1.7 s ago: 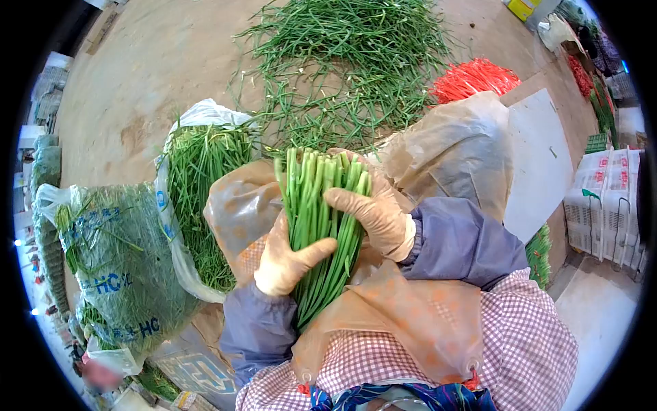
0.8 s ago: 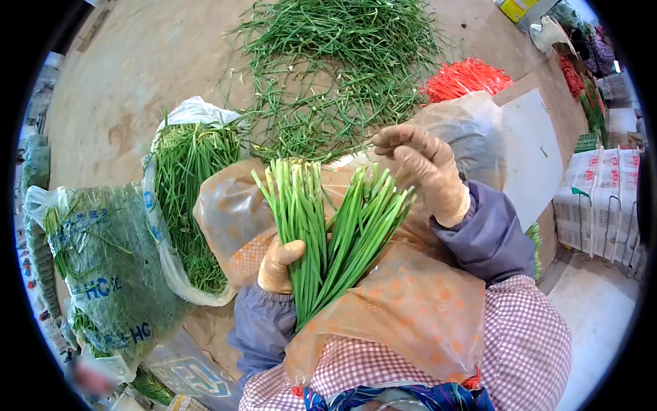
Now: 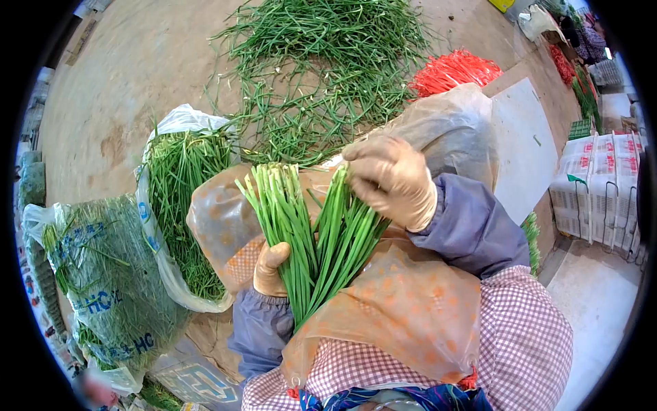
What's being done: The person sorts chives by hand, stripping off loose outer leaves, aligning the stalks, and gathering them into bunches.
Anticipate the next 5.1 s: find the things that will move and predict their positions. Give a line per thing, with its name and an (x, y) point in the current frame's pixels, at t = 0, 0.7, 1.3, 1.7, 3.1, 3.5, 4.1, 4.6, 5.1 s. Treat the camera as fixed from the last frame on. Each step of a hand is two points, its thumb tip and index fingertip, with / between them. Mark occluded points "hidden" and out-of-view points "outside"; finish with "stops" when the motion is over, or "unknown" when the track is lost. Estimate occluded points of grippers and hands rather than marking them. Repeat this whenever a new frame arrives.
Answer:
left hand: (284, 246)/(304, 216) (276, 248)/(304, 211) (267, 243)/(307, 213) (269, 241)/(302, 211) (283, 249)/(303, 212) (291, 258)/(313, 222) (291, 253)/(313, 215) (283, 249)/(311, 217) (276, 250)/(303, 220)
right hand: (357, 164)/(362, 157) (298, 185)/(293, 173) (400, 27)/(397, 29) (297, 202)/(288, 177) (402, 164)/(370, 164) (338, 164)/(315, 174) (346, 225)/(353, 212) (349, 221)/(353, 198) (370, 148)/(363, 153)

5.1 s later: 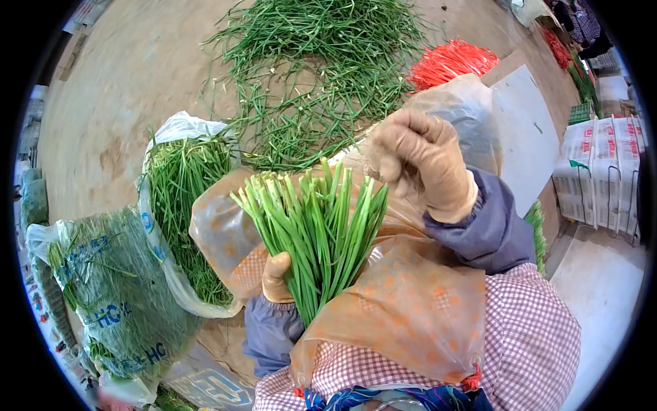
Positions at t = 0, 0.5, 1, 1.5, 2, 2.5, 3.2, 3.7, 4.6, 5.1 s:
bunch of green chives: (316, 241) (316, 243) (315, 237) (318, 237) (315, 238) (318, 240) (329, 243) (341, 248) (307, 185) (301, 156)
left hand: (282, 256)/(308, 223) (288, 256)/(311, 221) (289, 251)/(314, 220) (288, 254)/(310, 221) (292, 249)/(310, 216) (281, 264)/(308, 219) (345, 259)/(339, 212) (349, 255)/(361, 221) (355, 187)/(332, 149) (329, 157)/(322, 119)
right hand: (372, 149)/(365, 153) (339, 175)/(335, 177) (356, 210)/(352, 196) (455, 61)/(445, 55) (338, 279)/(348, 262) (396, 175)/(362, 171) (343, 216)/(298, 158) (378, 245)/(306, 171) (422, 75)/(390, 55) (447, 82)/(444, 80)

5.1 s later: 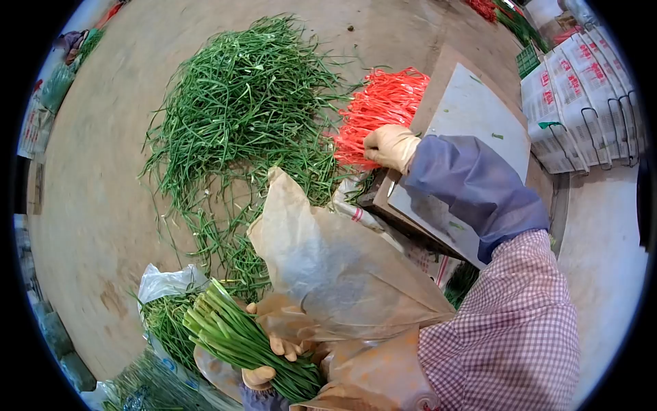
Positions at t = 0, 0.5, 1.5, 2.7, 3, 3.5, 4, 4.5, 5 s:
bunch of green chives: (251, 344) (250, 352) (541, 194) (385, 278) stops
bunch of long green chives: hidden hidden hidden hidden hidden hidden hidden (197, 332) (191, 363)
red plastic tie strip: (368, 150) (547, 134) hidden (493, 322) hidden hidden hidden hidden hidden
left hand: (265, 370)/(251, 310) (279, 382)/(251, 314) (584, 195)/(563, 176) (417, 369)/(421, 334) (231, 407)/(230, 398) (236, 381)/(231, 379) (198, 326)/(169, 329) (208, 328)/(187, 327) (193, 361)/(175, 356)
right hand: (373, 156)/(370, 152) (530, 111)/(516, 118) (565, 253)/(547, 191) (523, 183)/(506, 173) (202, 371)/(194, 357) (236, 356)/(235, 348) (219, 324)/(216, 322) (224, 316)/(221, 316) (197, 327)/(193, 322)

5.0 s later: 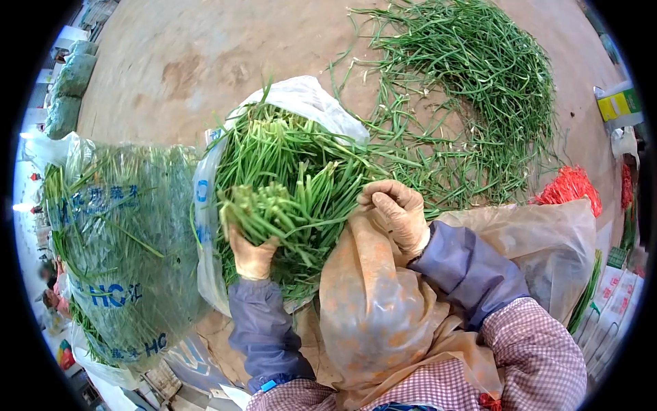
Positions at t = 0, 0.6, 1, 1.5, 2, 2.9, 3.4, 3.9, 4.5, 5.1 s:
bunch of long green chives: (272, 226) (285, 220) (298, 232) (306, 238) (316, 263) (329, 245) (306, 255) (278, 283) (283, 274) (368, 247)
left hand: (281, 227)/(252, 197) (299, 235)/(271, 211) (315, 261)/(292, 235) (329, 263)/(292, 221) (314, 209)/(288, 184) (321, 224)/(317, 206) (289, 253)/(295, 227) (228, 274)/(247, 234) (229, 253)/(253, 222) (318, 235)/(327, 227)
right hand: (372, 200)/(364, 188) (284, 251)/(290, 167) (289, 244)/(283, 206) (296, 260)/(290, 210) (319, 260)/(320, 243) (333, 235)/(339, 214) (294, 278)/(282, 223) (275, 288)/(249, 267) (278, 279)/(264, 269) (486, 180)/(482, 151)

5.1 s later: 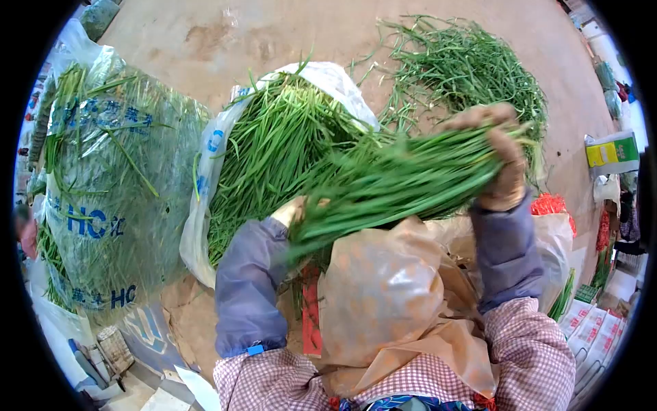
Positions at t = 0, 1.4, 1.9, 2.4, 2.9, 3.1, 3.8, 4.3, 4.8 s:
bunch of long green chives: (400, 185) (491, 365) (497, 337) (493, 336) (494, 338) (494, 332) (488, 307) (471, 283) (409, 246)
left hand: (321, 205)/(328, 201) (543, 384)/(562, 276) (470, 361)/(472, 310) (449, 369)/(466, 324) (475, 334)/(477, 301) (472, 337)/(471, 293) (484, 376)/(478, 327) (484, 313)/(467, 281) (425, 255)/(404, 222)
right hand: (495, 135)/(492, 120) (583, 297)/(589, 282) (575, 255)/(579, 241) (568, 249)/(569, 233) (572, 253)/(576, 240) (570, 250)/(574, 236) (535, 231)/(508, 221) (486, 264)/(463, 255) (418, 209)/(401, 210)

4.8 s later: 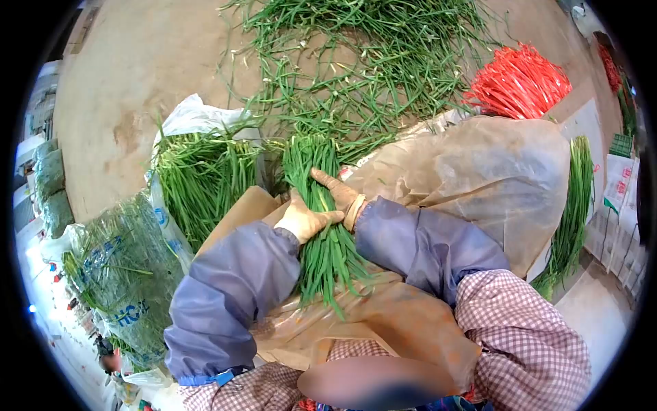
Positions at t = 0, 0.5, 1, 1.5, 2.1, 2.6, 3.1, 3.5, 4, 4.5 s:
bunch of long green chives: (321, 211) (309, 184) (230, 222) (244, 278) (252, 277) (256, 298) (273, 264) (270, 272) (271, 281) (261, 281)
left hand: (338, 215)/(310, 188) (352, 261)/(327, 212) (240, 287)/(218, 264) (265, 344)/(251, 318) (279, 351)/(268, 323) (282, 363)/(265, 319) (289, 347)/(270, 311) (288, 352)/(273, 316) (286, 348)/(273, 316) (284, 342)/(278, 327)
right hand: (311, 172)/(298, 180) (299, 178)/(293, 164) (289, 345)/(236, 297) (316, 149)/(281, 156) (310, 268)/(231, 187) (223, 295)/(217, 295) (376, 133)/(381, 52) (305, 163)/(298, 149) (308, 221)/(305, 201) (310, 254)/(310, 228)

